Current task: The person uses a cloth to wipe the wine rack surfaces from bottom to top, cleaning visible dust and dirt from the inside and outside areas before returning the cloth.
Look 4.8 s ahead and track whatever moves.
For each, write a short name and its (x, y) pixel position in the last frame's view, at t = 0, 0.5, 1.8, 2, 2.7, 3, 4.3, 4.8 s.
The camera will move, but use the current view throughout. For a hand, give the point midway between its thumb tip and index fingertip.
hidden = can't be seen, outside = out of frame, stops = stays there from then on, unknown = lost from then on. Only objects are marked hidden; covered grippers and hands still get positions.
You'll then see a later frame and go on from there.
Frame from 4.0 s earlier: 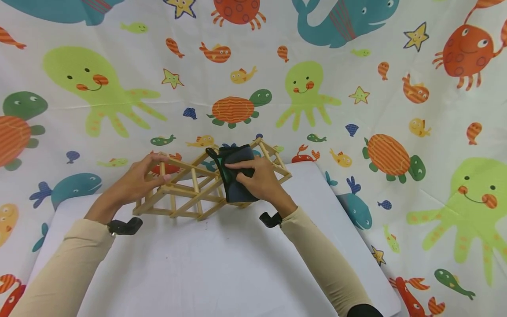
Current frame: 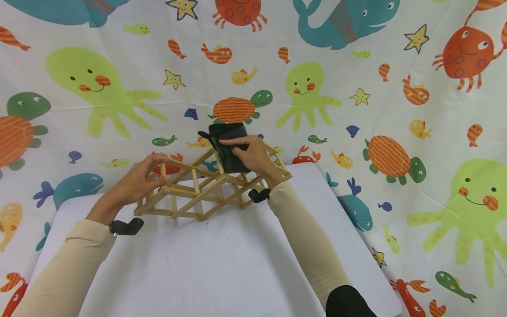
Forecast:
dark folded cloth with green trim: (229, 147) (222, 159) (214, 146) (219, 157) (217, 148) (226, 134) (232, 147) (235, 145)
right hand: (220, 149) (217, 163) (209, 150) (213, 159) (209, 149) (218, 134) (224, 143) (224, 136)

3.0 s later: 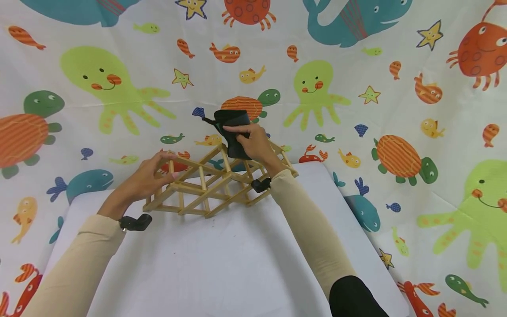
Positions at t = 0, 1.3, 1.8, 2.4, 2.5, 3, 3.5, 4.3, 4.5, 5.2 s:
dark folded cloth with green trim: (234, 133) (240, 146) (243, 144) (208, 139) (203, 142) (189, 157) (186, 157) (198, 163) (207, 159) (206, 159)
right hand: (225, 133) (231, 143) (232, 135) (196, 132) (190, 136) (179, 157) (177, 156) (186, 160) (195, 153) (197, 153)

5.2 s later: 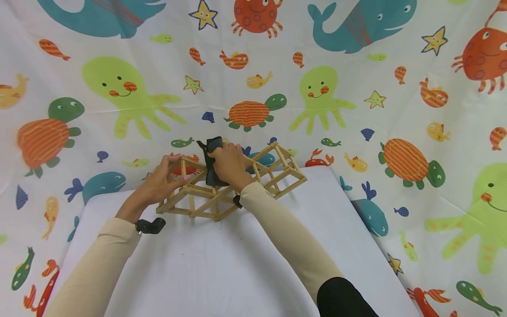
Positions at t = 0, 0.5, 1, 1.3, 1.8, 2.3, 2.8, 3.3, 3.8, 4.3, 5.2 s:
dark folded cloth with green trim: (215, 161) (211, 165) (209, 168) (213, 173) (212, 173) (211, 174) (210, 172) (208, 170) (209, 166) (211, 168) (197, 164)
left hand: (179, 168) (179, 167) (180, 167) (180, 168) (180, 168) (180, 168) (180, 168) (179, 168) (179, 168) (178, 167) (173, 158)
right hand: (206, 155) (204, 162) (202, 164) (204, 174) (203, 173) (202, 173) (202, 174) (202, 171) (202, 167) (201, 170) (188, 167)

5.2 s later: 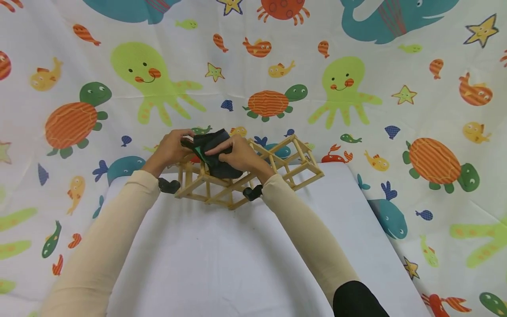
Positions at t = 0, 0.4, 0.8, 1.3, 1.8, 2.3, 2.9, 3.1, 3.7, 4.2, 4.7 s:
dark folded cloth with green trim: (215, 153) (208, 157) (212, 148) (212, 162) (209, 166) (219, 180) (227, 183) (227, 179) (230, 192) (193, 197) (190, 200)
right hand: (207, 156) (202, 162) (203, 152) (208, 166) (210, 175) (213, 189) (217, 187) (217, 180) (219, 188) (184, 187) (181, 188)

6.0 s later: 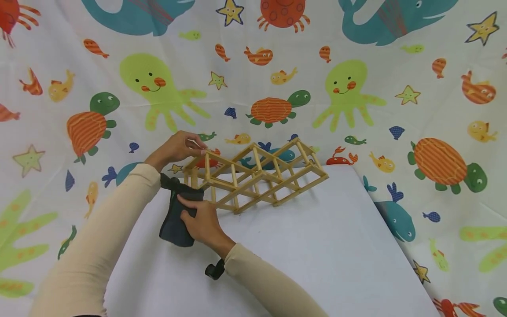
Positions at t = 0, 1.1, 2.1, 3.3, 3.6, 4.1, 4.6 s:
dark folded cloth with green trim: (181, 215) (222, 204) (210, 163) (211, 159) (205, 157) (207, 151) (211, 172)
left hand: (201, 152) (187, 163) (179, 201) stops
right hand: (173, 203) (209, 200) (204, 170) (203, 164) (200, 163) (200, 158) (200, 174)

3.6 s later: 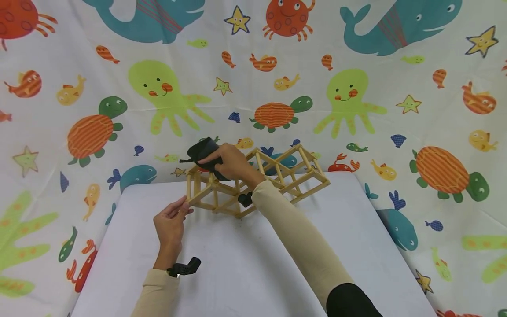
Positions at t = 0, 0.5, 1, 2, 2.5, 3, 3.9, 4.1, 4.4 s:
dark folded cloth with green trim: (208, 158) (210, 152) (214, 172) (190, 145) (180, 157) (191, 142) (194, 141) (195, 132) (193, 153)
right hand: (204, 163) (204, 158) (203, 174) (178, 142) (172, 160) (181, 144) (186, 143) (188, 137) (185, 152)

